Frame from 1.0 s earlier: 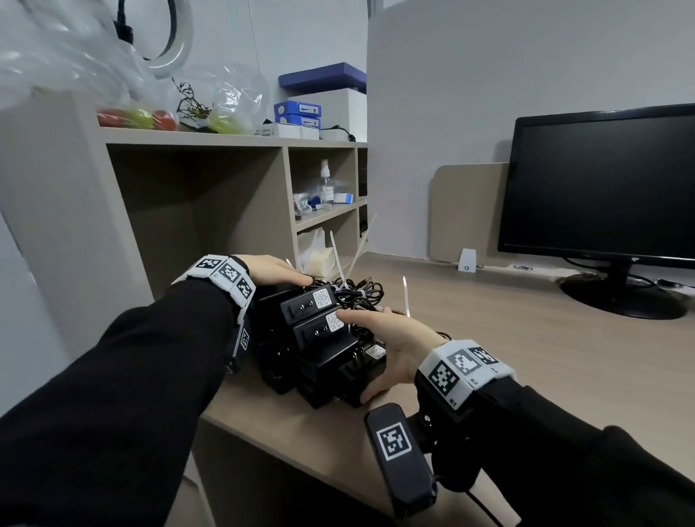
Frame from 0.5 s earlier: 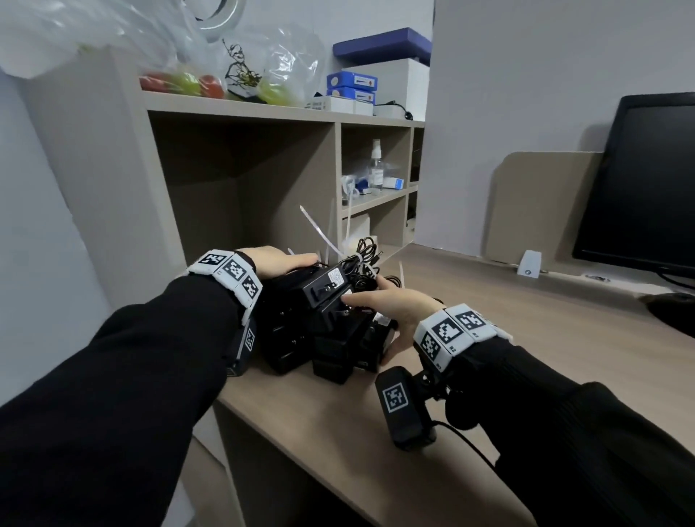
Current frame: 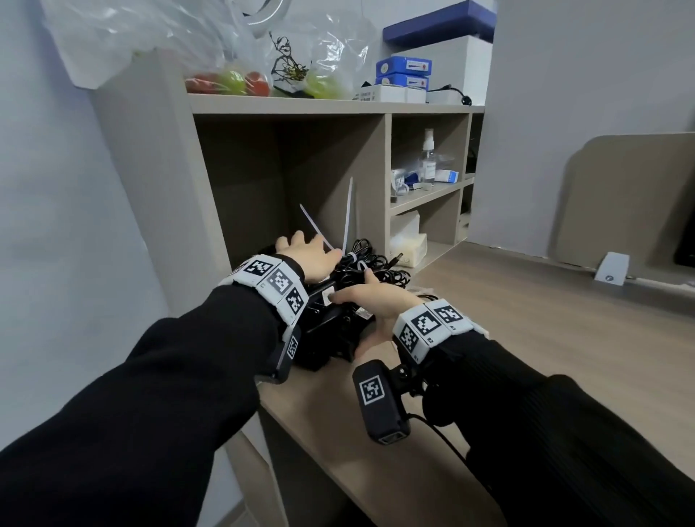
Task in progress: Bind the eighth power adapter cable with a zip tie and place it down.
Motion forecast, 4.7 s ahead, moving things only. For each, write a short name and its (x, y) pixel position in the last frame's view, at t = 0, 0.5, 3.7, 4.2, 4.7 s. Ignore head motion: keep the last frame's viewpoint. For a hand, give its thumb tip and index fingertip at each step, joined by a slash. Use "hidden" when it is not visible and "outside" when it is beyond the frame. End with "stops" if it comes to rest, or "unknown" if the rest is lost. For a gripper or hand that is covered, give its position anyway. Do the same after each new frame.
bunch of black power adapters with cables: (339, 304) (335, 304) (291, 287) stops
thin white zip tie: hidden hidden hidden (456, 273) (474, 275)
left hand: (336, 249)/(316, 240) (360, 339)/(349, 266) unknown
right hand: (319, 290)/(369, 275) (400, 312)/(387, 300) (500, 273)/(490, 275) (498, 275)/(489, 278) (523, 270)/(514, 271)

